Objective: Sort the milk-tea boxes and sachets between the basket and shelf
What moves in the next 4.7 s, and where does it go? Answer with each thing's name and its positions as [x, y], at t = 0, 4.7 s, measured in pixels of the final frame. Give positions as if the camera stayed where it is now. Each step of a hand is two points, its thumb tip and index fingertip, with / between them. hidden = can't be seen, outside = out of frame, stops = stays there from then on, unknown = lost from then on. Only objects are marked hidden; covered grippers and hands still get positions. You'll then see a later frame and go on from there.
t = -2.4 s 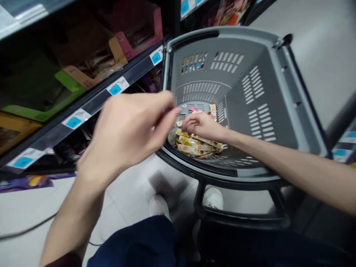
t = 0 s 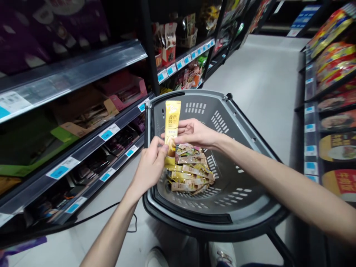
right hand: [175, 145]/[165, 133] [192, 190]/[188, 189]

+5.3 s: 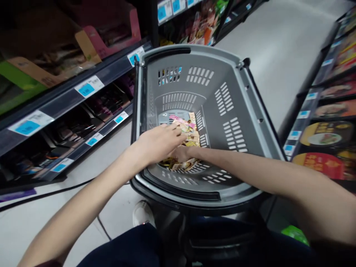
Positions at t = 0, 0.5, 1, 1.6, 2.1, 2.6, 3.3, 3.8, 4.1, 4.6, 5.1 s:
yellow milk-tea sachet: hidden hidden hidden [183, 106] [174, 101] [168, 108] [165, 111] [168, 111] [171, 113] [172, 121] [173, 121]
yellow milk-tea sachet: hidden hidden hidden [190, 110] [199, 110] [194, 117] [191, 100] [192, 101] [197, 108] [199, 113] [201, 121]
left hand: [177, 143]/[182, 143] [177, 147]/[176, 144] [178, 131]/[184, 116] [178, 124]/[181, 113] [173, 123]/[171, 81] [174, 128]/[185, 116] [179, 125]/[171, 136] [179, 125]/[172, 136] [180, 129]/[175, 138] [185, 133]/[184, 141] [180, 134]/[182, 137]

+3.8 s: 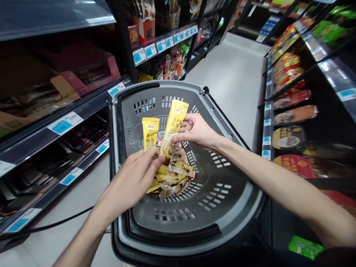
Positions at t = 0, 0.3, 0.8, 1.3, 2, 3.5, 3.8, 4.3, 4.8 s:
yellow milk-tea sachet: [151, 143] [154, 145] [156, 151] [157, 152] [155, 152] [152, 154] [153, 150] [157, 150] [154, 149]
yellow milk-tea sachet: [172, 132] [177, 138] [179, 142] [183, 149] [176, 149] [171, 140] [173, 137] [176, 132] [175, 131]
left hand: [162, 157]/[157, 168] [164, 160]/[161, 169] [170, 164]/[170, 170] [165, 164]/[169, 166] [171, 167]/[169, 166] [165, 164]/[161, 172] [169, 167]/[164, 166] [173, 178]/[160, 171] [169, 169]/[160, 165]
right hand: [172, 145]/[165, 126] [167, 157]/[165, 151] [167, 154]/[168, 152] [172, 154]/[162, 144] [165, 151]/[177, 159] [167, 164]/[169, 161] [166, 160]/[166, 158] [166, 150]/[163, 149] [168, 149]/[167, 144]

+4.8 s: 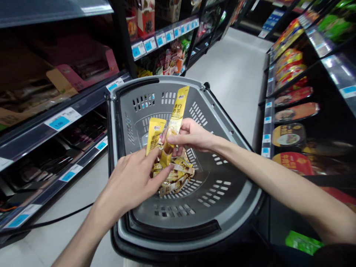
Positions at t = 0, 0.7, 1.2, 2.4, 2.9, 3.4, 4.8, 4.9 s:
yellow milk-tea sachet: [154, 145] [152, 149] [151, 146] outside hidden hidden hidden hidden
yellow milk-tea sachet: [174, 126] [169, 119] [171, 124] hidden hidden hidden [172, 105] [174, 106]
left hand: [169, 165]/[159, 161] [165, 161]/[158, 167] [165, 158]/[158, 165] unknown
right hand: [167, 145]/[167, 140] [168, 152]/[164, 139] [165, 153]/[161, 145] unknown

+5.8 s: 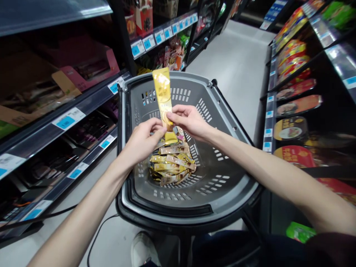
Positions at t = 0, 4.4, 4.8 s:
left hand: [169, 128]/[167, 130] [166, 153]/[171, 148] [165, 142]/[168, 125]
right hand: [166, 115]/[167, 117] [160, 182]/[159, 182] unknown

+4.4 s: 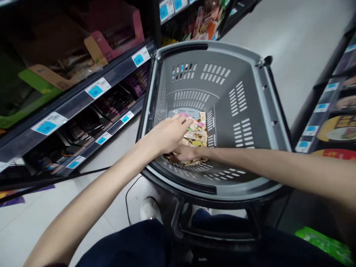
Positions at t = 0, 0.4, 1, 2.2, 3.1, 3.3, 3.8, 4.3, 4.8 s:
yellow milk-tea sachet: hidden hidden [176, 97] [193, 86] [188, 86] [183, 81] [192, 82] [192, 75] [187, 81]
left hand: [182, 131]/[188, 127] [183, 119]/[189, 102] [187, 106]/[176, 93] [186, 126]/[185, 110] [185, 126]/[184, 117] [185, 125]/[181, 112] [185, 124]/[178, 112] [189, 110]/[178, 103] [185, 120]/[180, 107]

